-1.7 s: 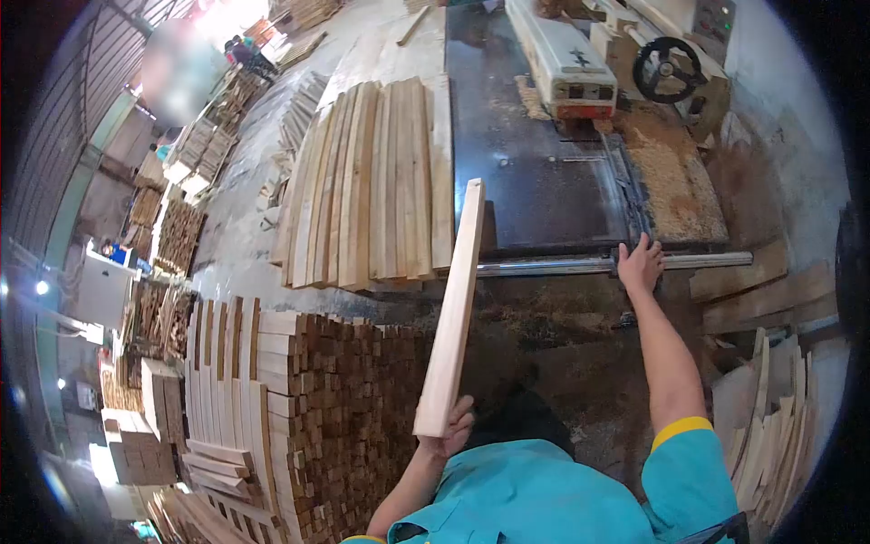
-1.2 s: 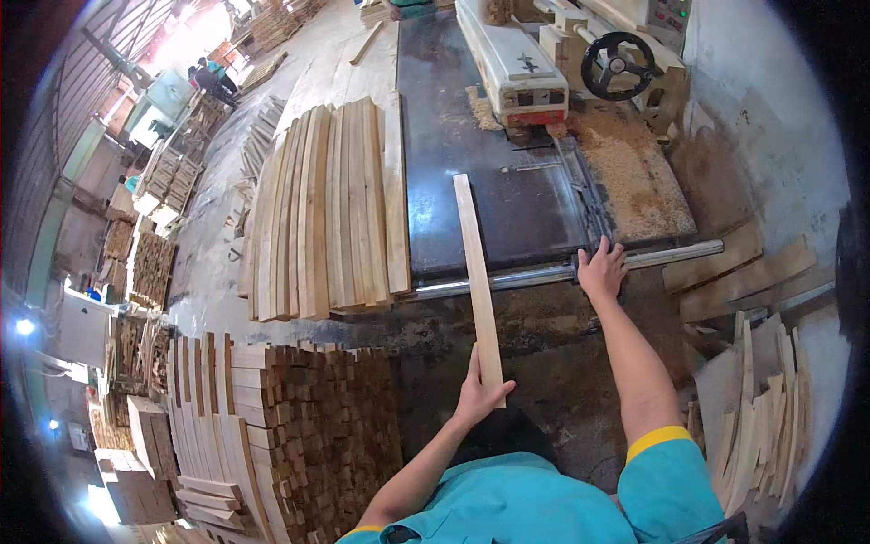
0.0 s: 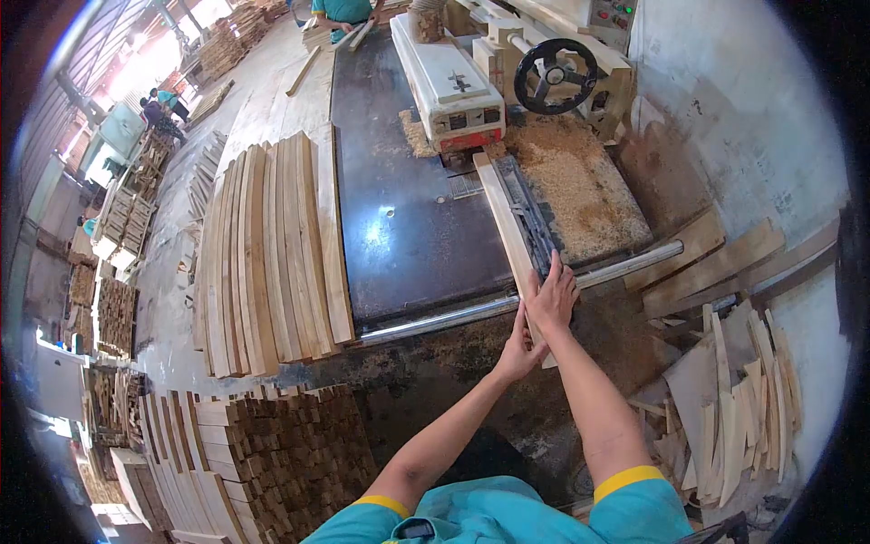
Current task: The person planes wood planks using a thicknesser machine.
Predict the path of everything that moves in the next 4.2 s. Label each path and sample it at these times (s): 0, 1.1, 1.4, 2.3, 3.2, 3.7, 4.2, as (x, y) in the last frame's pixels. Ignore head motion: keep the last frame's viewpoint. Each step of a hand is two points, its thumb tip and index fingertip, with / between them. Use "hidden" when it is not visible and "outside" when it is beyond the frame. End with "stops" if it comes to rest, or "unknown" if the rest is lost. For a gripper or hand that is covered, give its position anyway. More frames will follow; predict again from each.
light wooden plank: (514, 252) (505, 212) (501, 200) (482, 169) hidden hidden hidden
left hand: (549, 343)/(521, 302) (531, 320)/(517, 271) (525, 283)/(500, 236) (535, 274)/(512, 237) (287, 470)/(281, 463) outside outside
right hand: (532, 273)/(559, 252) (528, 271)/(556, 248) (526, 271)/(556, 247) (523, 276)/(553, 249) (541, 248)/(557, 230) (525, 282)/(548, 258) (530, 275)/(551, 252)

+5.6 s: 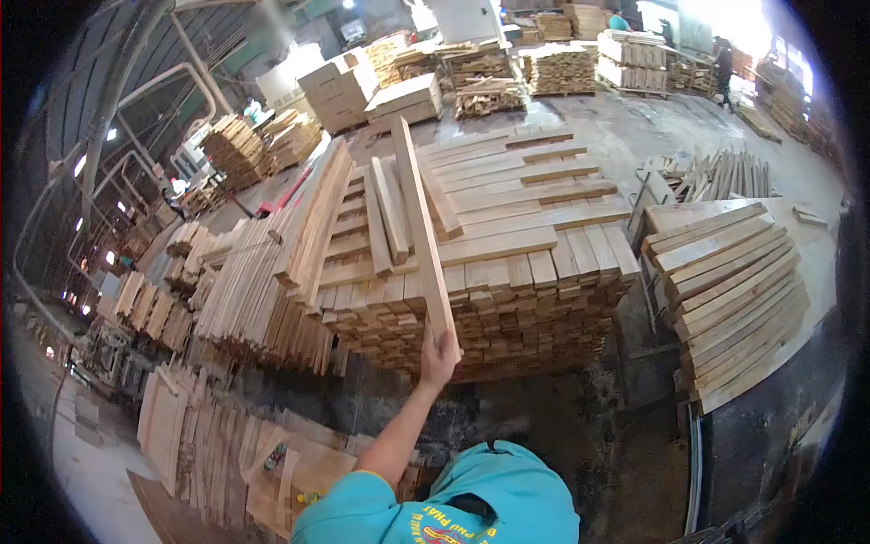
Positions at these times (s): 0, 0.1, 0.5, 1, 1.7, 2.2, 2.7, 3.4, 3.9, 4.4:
light wooden plank: hidden hidden (644, 277) (709, 467) (720, 517) (731, 538) (740, 538) hidden hidden hidden

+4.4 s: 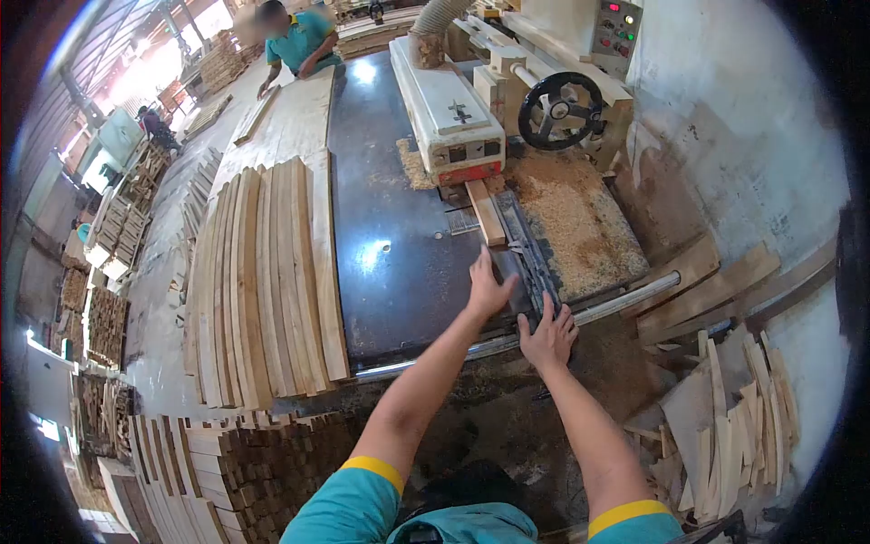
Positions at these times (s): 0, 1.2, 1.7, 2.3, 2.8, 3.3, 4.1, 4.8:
light wooden plank: outside outside outside outside (210, 540) (276, 451) (423, 362) (467, 333)
left hand: (516, 276)/(485, 246) (295, 542)/(296, 539) outside outside outside outside (452, 457)/(417, 425) (477, 433)/(459, 403)

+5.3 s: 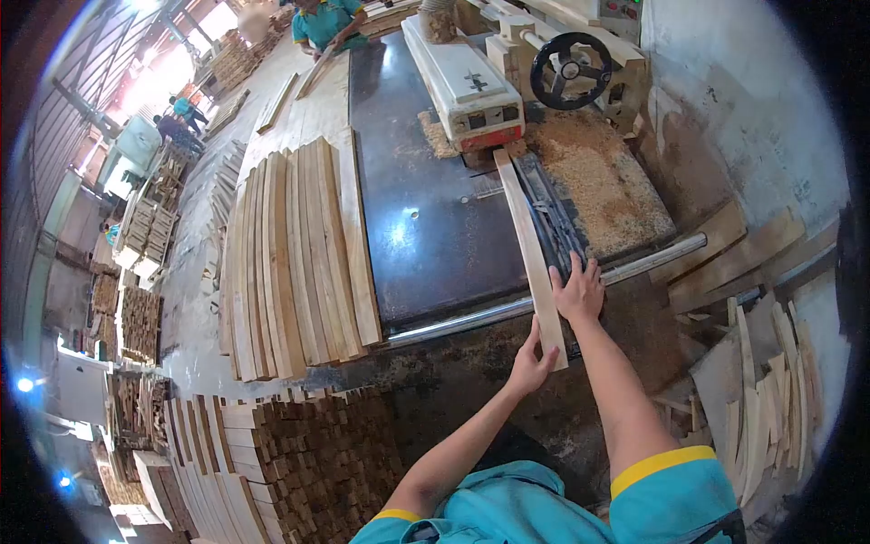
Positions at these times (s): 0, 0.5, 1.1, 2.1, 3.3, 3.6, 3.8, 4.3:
light wooden plank: (533, 256) (537, 245) (531, 216) (512, 173) hidden hidden hidden hidden
left hand: (555, 346)/(534, 313) (577, 351)/(550, 309) (566, 321)/(550, 275) (539, 232)/(506, 198) (362, 476)/(367, 473) (262, 527)/(263, 525) outside outside

